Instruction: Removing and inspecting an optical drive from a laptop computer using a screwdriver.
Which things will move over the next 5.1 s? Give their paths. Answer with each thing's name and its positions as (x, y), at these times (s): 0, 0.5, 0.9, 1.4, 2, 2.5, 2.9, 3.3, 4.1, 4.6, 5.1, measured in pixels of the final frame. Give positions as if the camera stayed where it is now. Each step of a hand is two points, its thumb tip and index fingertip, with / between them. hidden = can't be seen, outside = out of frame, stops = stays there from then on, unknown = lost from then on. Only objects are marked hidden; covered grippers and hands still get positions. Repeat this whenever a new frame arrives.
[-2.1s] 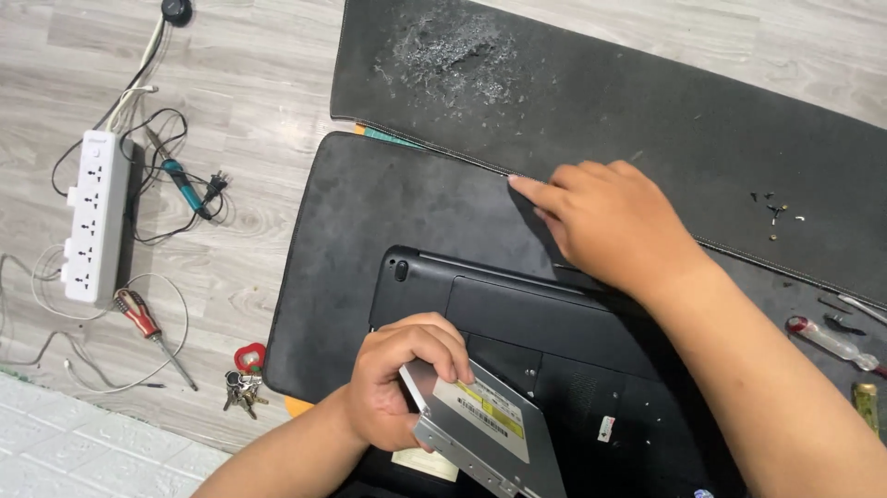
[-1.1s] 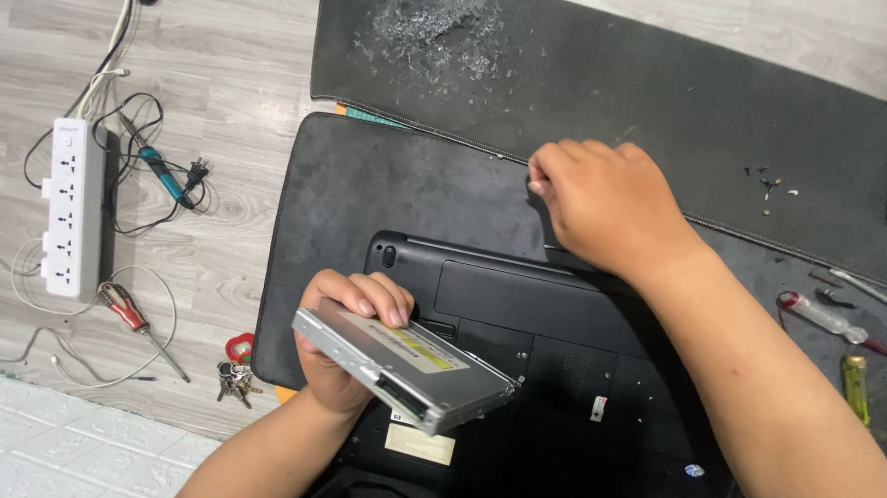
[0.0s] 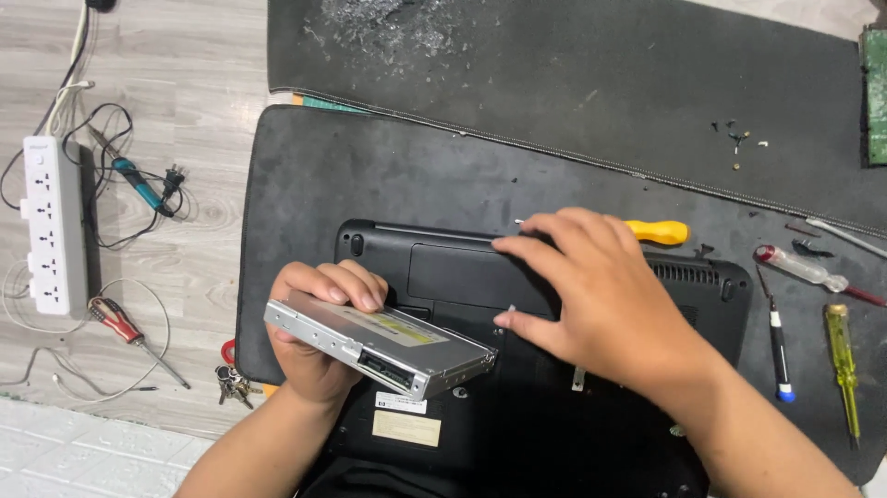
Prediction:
silver optical drive: (381, 343) (387, 338) (388, 339) (400, 337) (228, 331) (219, 306) (220, 279) (225, 280) (204, 308) (348, 342) (512, 405)
tiny silver metal piece: (511, 308) (526, 222) (498, 210) stops
left hand: (286, 338)/(338, 301) (308, 326)/(344, 297) (309, 327)/(343, 301) (335, 320)/(352, 300) (250, 302)/(275, 260) (242, 276)/(261, 248) (241, 280)/(269, 229) (249, 248)/(276, 229) (221, 282)/(257, 249) (263, 336)/(286, 306) (458, 430)/(442, 388)
right hand: (505, 322)/(501, 247) (561, 220)/(564, 222) (834, 152)/(838, 129) (769, 123)/(756, 103) (823, 281)/(816, 246) (710, 379)/(750, 308) (739, 433)/(725, 352) (726, 436)/(728, 349) (756, 213)/(771, 225) (760, 202)/(772, 220) (760, 229)/(765, 224)

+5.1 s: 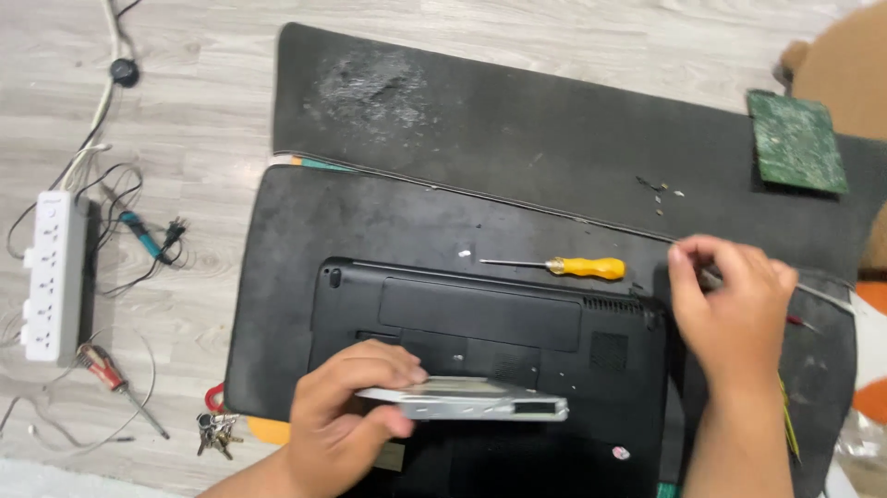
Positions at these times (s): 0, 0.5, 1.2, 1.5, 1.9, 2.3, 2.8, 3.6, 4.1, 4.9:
silver optical drive: (464, 398) (481, 403) (482, 409) (495, 414) (490, 408) (487, 403) (467, 393) (459, 394) (486, 422) (488, 430)
left hand: (418, 420)/(405, 384) (456, 432)/(444, 396) (461, 449)/(462, 412) (471, 453)/(468, 418) (446, 443)/(449, 412) (437, 438)/(442, 406) (422, 420)/(420, 389) (412, 425)/(413, 392) (447, 469)/(441, 436) (453, 471)/(458, 459)
right hand: (679, 261)/(682, 257) (546, 444)/(551, 434) (532, 453)/(535, 436) (570, 461)/(568, 444) (682, 264)/(688, 258) (602, 237)/(606, 231) (608, 235)/(609, 231) (634, 449)/(612, 419) (522, 476)/(533, 424) (549, 484)/(548, 435)

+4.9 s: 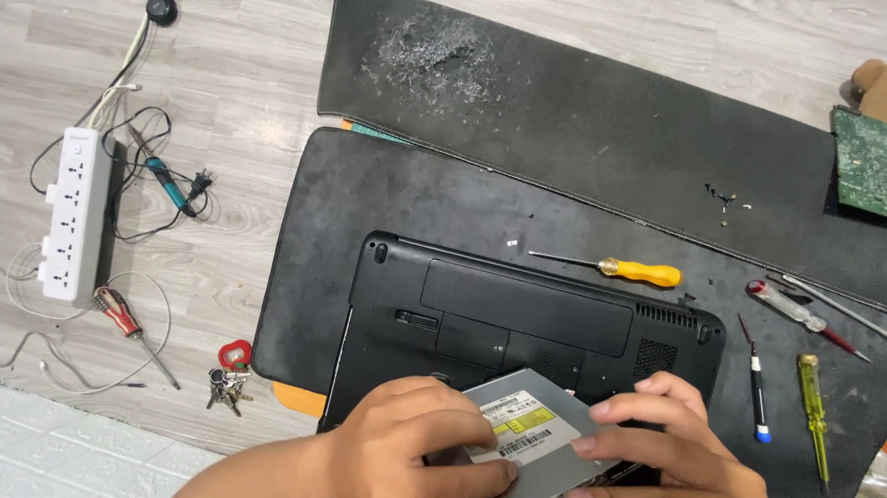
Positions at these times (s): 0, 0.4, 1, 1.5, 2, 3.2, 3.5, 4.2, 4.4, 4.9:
silver optical drive: (527, 436) (527, 435) (498, 408) (491, 387) (499, 392) (501, 401) (503, 402) (505, 407) (508, 408) (523, 429)
left hand: (497, 479)/(506, 468) (495, 480)/(506, 475) (448, 447)/(452, 414) (433, 404)/(437, 374) (436, 414)/(441, 383) (441, 432)/(451, 400) (444, 436)/(452, 404) (447, 440)/(455, 410) (450, 443)/(456, 413) (495, 480)/(494, 446)
right hand: (579, 493)/(585, 446) (614, 489)/(596, 476) (676, 447)/(701, 435) (637, 416)/(654, 392) (647, 426)/(656, 409) (639, 416)/(661, 415) (643, 416)/(660, 410) (646, 421)/(659, 412) (649, 420)/(658, 412) outside

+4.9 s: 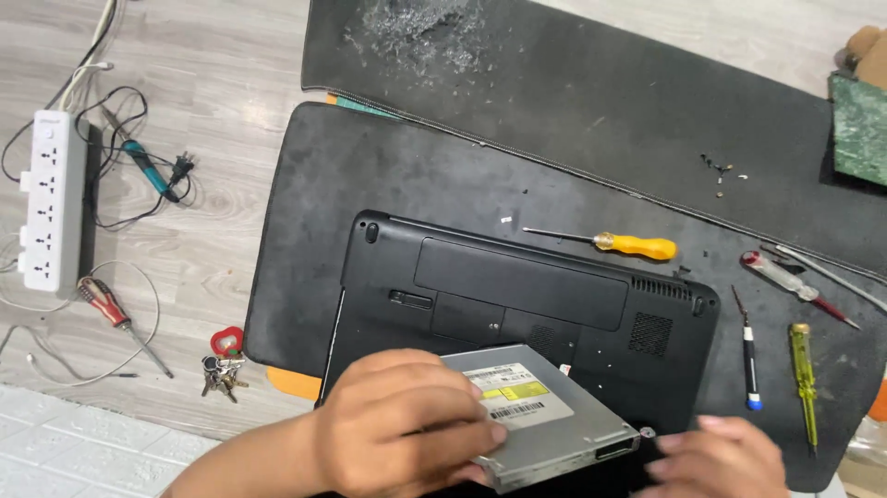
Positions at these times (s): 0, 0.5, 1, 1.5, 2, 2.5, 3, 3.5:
silver optical drive: (527, 415) (526, 426) (527, 425) (530, 425) (523, 424) (523, 423) (523, 425) (533, 432)
left hand: (499, 468)/(497, 434) (520, 491)/(521, 467) (516, 479)/(522, 471) (517, 474)/(524, 475) (507, 471)/(514, 468) (503, 467)/(511, 463) (501, 465)/(508, 461) (511, 468)/(513, 469)
right hand: (651, 489)/(652, 477) outside/(603, 481) outside/(618, 467) outside/(613, 485) outside (601, 497)/(612, 488) (598, 491)/(612, 494) outside/(637, 480)

